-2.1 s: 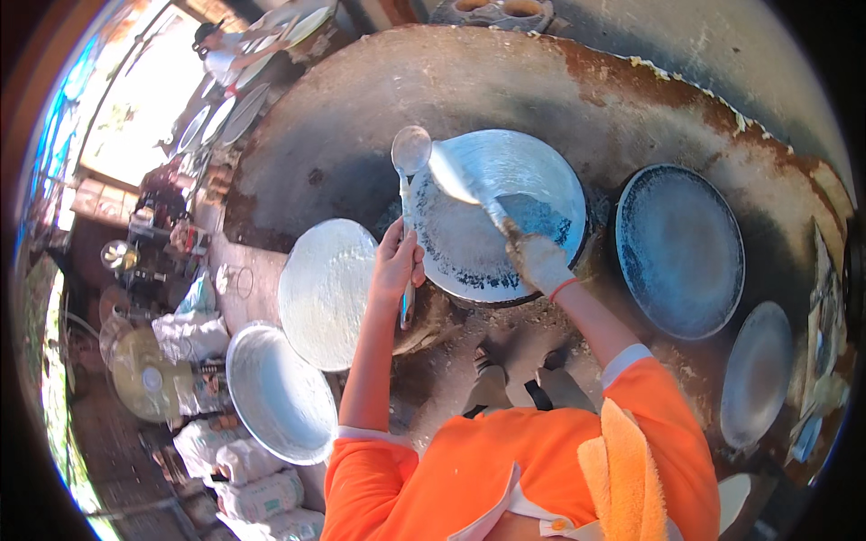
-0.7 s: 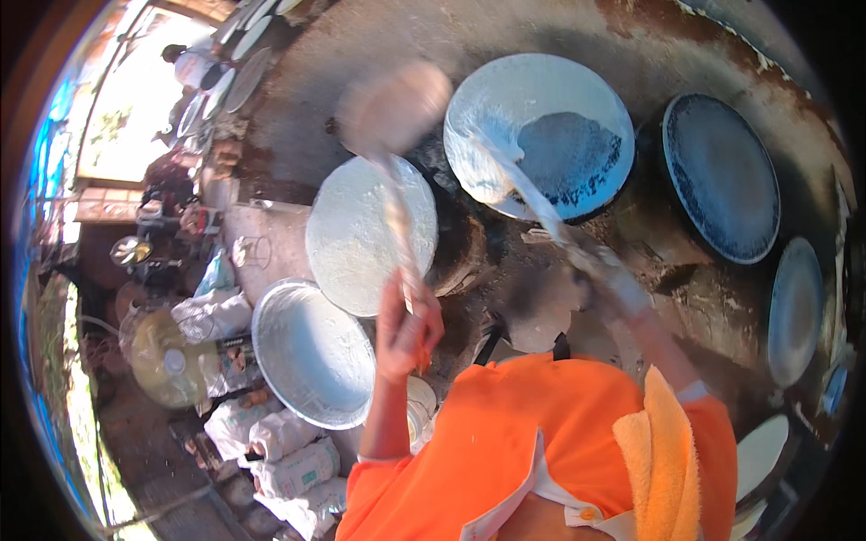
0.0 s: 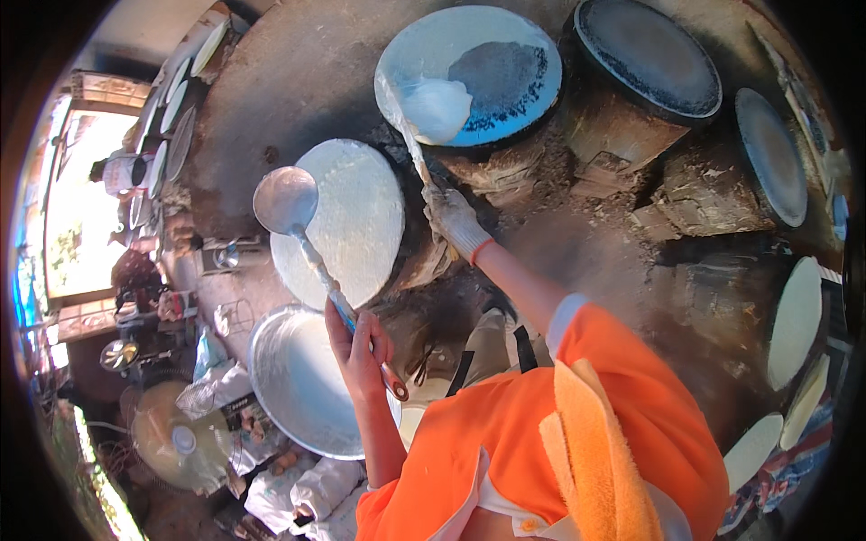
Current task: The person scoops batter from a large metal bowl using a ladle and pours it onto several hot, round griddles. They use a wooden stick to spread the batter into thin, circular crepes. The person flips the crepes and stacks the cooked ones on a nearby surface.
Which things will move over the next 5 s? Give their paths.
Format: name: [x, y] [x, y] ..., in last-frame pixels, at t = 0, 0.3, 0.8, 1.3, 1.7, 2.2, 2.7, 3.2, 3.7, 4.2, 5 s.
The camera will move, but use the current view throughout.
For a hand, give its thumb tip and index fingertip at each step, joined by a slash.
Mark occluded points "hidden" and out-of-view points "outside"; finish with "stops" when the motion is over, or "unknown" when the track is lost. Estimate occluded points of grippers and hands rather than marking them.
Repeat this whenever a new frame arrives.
metal ladle: [317, 265] [321, 311] [341, 262] [376, 263] [413, 190] [455, 160] [470, 130] [387, 134] [384, 136] [405, 99] [429, 138]
long flat spreader stick with wooden handle: [417, 160] [479, 165] [485, 153] [525, 136] [496, 151] [527, 142] [551, 71] [562, 89] [556, 93] [529, 82] [563, 117]
left hand: [370, 317]/[339, 284] [378, 366]/[343, 327] [391, 305]/[361, 270] [436, 300]/[390, 271] [468, 250]/[428, 209] [508, 202]/[464, 167] [511, 179]/[477, 141] [403, 165]/[396, 143] [400, 162]/[393, 145] [410, 115]/[411, 105] [434, 162]/[438, 157]
right hand: [440, 188]/[435, 197] [475, 190]/[471, 203] [485, 210]/[484, 215] [545, 188]/[547, 199] [542, 197]/[539, 202] [572, 186]/[568, 185] [588, 115]/[584, 117] [576, 152]/[580, 145] [579, 152]/[568, 138] [580, 133]/[570, 124] [546, 174]/[543, 172]

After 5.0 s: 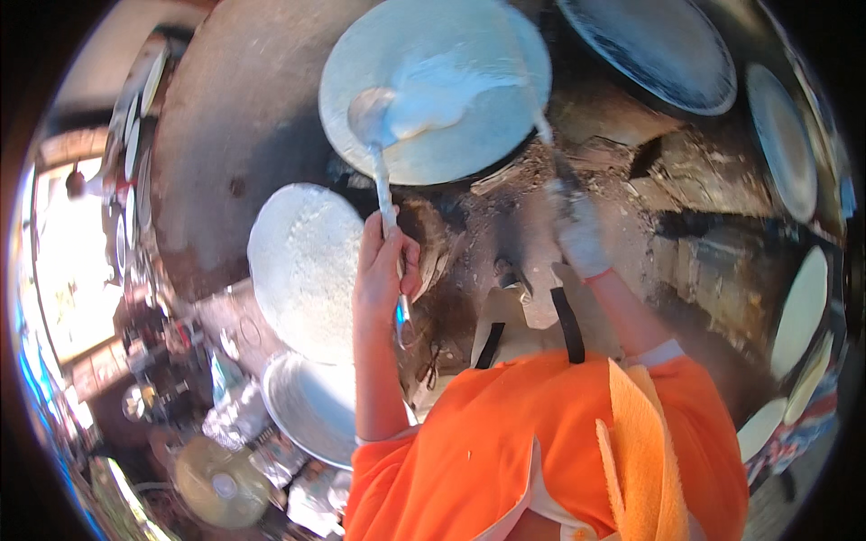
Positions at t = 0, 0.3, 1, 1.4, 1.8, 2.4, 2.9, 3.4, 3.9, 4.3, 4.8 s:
metal ladle: [384, 196] [363, 219] [391, 29] [709, 33] [649, 24] outside outside outside outside [539, 45] [596, 116]
long flat spreader stick with wooden handle: [541, 122] [466, 150] [506, 142] [676, 77] [688, 62] [669, 47] [623, 18] [613, 22] [642, 13] [620, 28] [680, 112]
left hand: [396, 227]/[400, 215] [358, 243]/[384, 216] [359, 67]/[440, 26] [697, 37]/[717, 52] [627, 55]/[634, 30] outside [620, 19]/[617, 8] [637, 24]/[625, 10] outside [554, 108]/[532, 77] [610, 199]/[595, 161]
right hand: [529, 196]/[525, 190] [499, 181]/[490, 177] [557, 204]/[550, 186] [662, 125]/[656, 121] [692, 113]/[686, 102] [671, 91]/[668, 85] [654, 65]/[648, 59] [661, 76]/[649, 65] [676, 59]/[664, 39] [669, 74]/[652, 64] [732, 165]/[714, 160]

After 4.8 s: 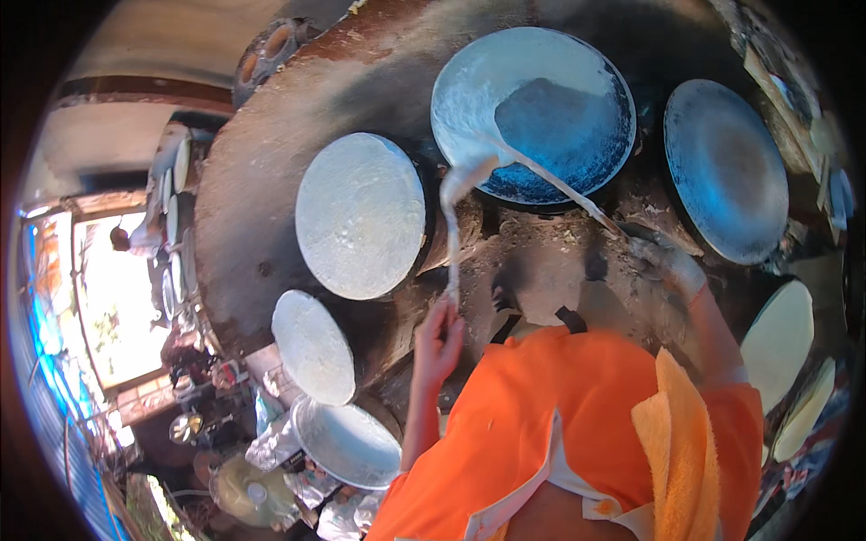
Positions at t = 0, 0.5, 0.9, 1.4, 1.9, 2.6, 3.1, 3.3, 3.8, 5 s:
metal ladle: [452, 250] [355, 264] [365, 348] [399, 285] [430, 297] [478, 240] [525, 226] [509, 209] [474, 177] [435, 273]
long flat spreader stick with wooden handle: [575, 197] [460, 213] [510, 225] [556, 203] [573, 202] [625, 161] [595, 173] [619, 108] [609, 110] [612, 157]
left hand: [458, 318]/[448, 290] [378, 301]/[381, 308] [390, 387]/[391, 390] [421, 334]/[419, 337] [458, 335]/[459, 339] [503, 307]/[503, 306] [550, 287]/[546, 287] [528, 265]/[525, 272] [483, 234]/[485, 213] [448, 309]/[454, 291]
right hand: [635, 242]/[621, 236] [461, 245]/[461, 263] [506, 278]/[501, 282] [553, 250]/[543, 253] [599, 276]/[591, 274] [648, 218]/[647, 232] [640, 229]/[636, 225] [644, 171]/[647, 160] [632, 178]/[631, 159] [610, 213]/[612, 207]

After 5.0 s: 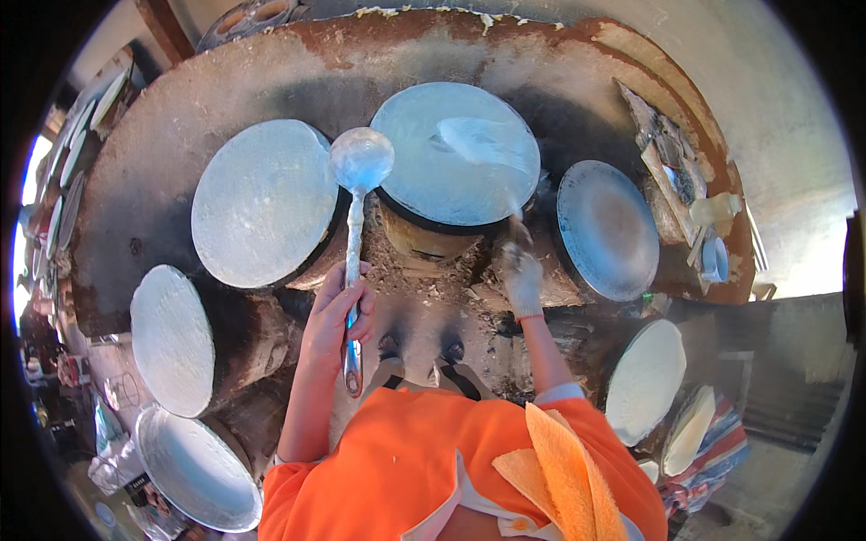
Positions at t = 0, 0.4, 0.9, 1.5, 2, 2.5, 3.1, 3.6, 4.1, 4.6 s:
metal ladle: [355, 243] [392, 216] [395, 179] [384, 181] [361, 225] [490, 272] [673, 315] [663, 306] [632, 295] [643, 340]
long flat spreader stick with wooden handle: [511, 203] [479, 192] [448, 198] [484, 157] [471, 211] [480, 281] [651, 329] [645, 322] [618, 297] [635, 336]
left hand: [359, 281]/[367, 267] [393, 239]/[403, 235] [402, 190]/[396, 197] [369, 194]/[399, 191] [353, 246]/[359, 248] [490, 302]/[492, 288] [641, 351]/[647, 336] [644, 327]/[645, 317] [615, 305]/[619, 306] [624, 352]/[625, 342]
right hand: [500, 248]/[500, 247] [488, 223]/[486, 208] [462, 247]/[456, 234] [489, 191]/[485, 195] [493, 263]/[489, 246] [499, 354]/[493, 328] [650, 409]/[668, 415] [665, 397]/[670, 402] [598, 416]/[580, 410] [599, 465]/[608, 470]

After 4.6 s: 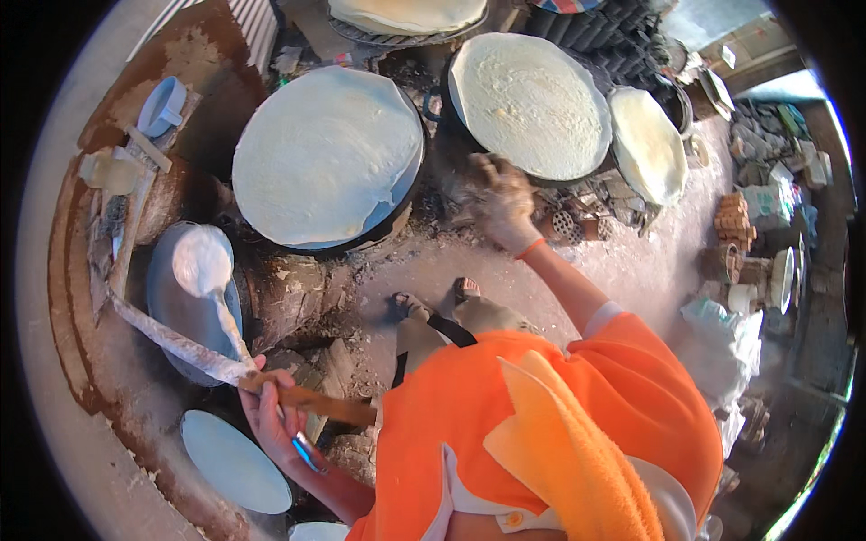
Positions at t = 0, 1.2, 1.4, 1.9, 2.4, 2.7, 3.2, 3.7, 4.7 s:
metal ladle: [234, 335] [347, 257] [361, 253] [281, 333] [271, 398] [269, 399] [243, 355] [281, 372] [415, 158]
long flat spreader stick with wooden handle: [237, 375] [348, 296] [365, 291] [294, 364] [288, 413] [287, 417] [244, 381] [298, 392] [410, 192]
smooth thin round crepe: [327, 157] [327, 157] [327, 157] [327, 157] [264, 129] [316, 160] [330, 157] [304, 158] [505, 117]
round metal griddle: [330, 161] [330, 161] [330, 161] [334, 155] [279, 136] [318, 167] stops
left hand: [258, 390]/[252, 361] [355, 311]/[361, 281] [380, 310]/[379, 281] [298, 374]/[298, 341] [296, 416]/[288, 393] [296, 420]/[289, 399] [276, 396]/[271, 374] [306, 395]/[302, 377] [438, 209]/[426, 192]
right hand: [458, 198]/[469, 167] [547, 124]/[560, 99] [488, 141]/[487, 117] [391, 229]/[384, 229] [329, 118]/[314, 121] [381, 218]/[376, 222] [379, 95]/[394, 70] [347, 89]/[353, 68] [581, 108]/[585, 108]

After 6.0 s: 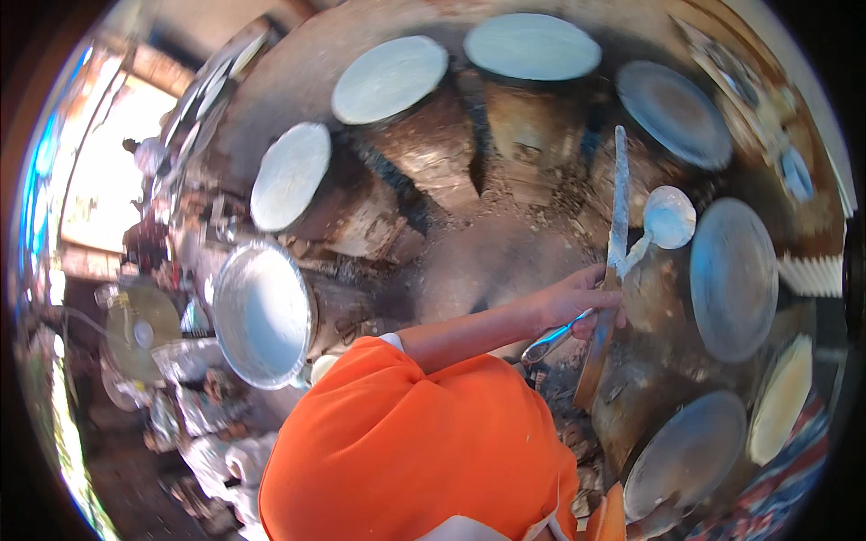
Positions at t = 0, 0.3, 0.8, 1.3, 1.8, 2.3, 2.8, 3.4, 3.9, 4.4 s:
metal ladle: [629, 264] [441, 196] [256, 325] [297, 309] [162, 307] [176, 314] [265, 251] [672, 92] [695, 118] [697, 99]
long flat spreader stick with wooden handle: [616, 264] [459, 208] [304, 283] [314, 290] [170, 252] [182, 264] [336, 223] [686, 159] [694, 160] [708, 170]
left hand: [619, 293]/[624, 288] [451, 230]/[456, 217] [261, 324]/[265, 322] [303, 304]/[303, 309] [162, 313]/[171, 308] [181, 323]/[185, 313] [261, 269]/[272, 267] [668, 94]/[668, 107] [664, 117]/[682, 118] [679, 98]/[691, 97]
right hand: [670, 417]/[682, 412] [490, 285]/[501, 267] [322, 278]/[327, 284] [334, 287]/[330, 284] [197, 232]/[182, 233] [219, 260]/[209, 254] [378, 232]/[380, 221] [661, 189]/[668, 181] [671, 176]/[681, 183] [680, 180]/[694, 186]

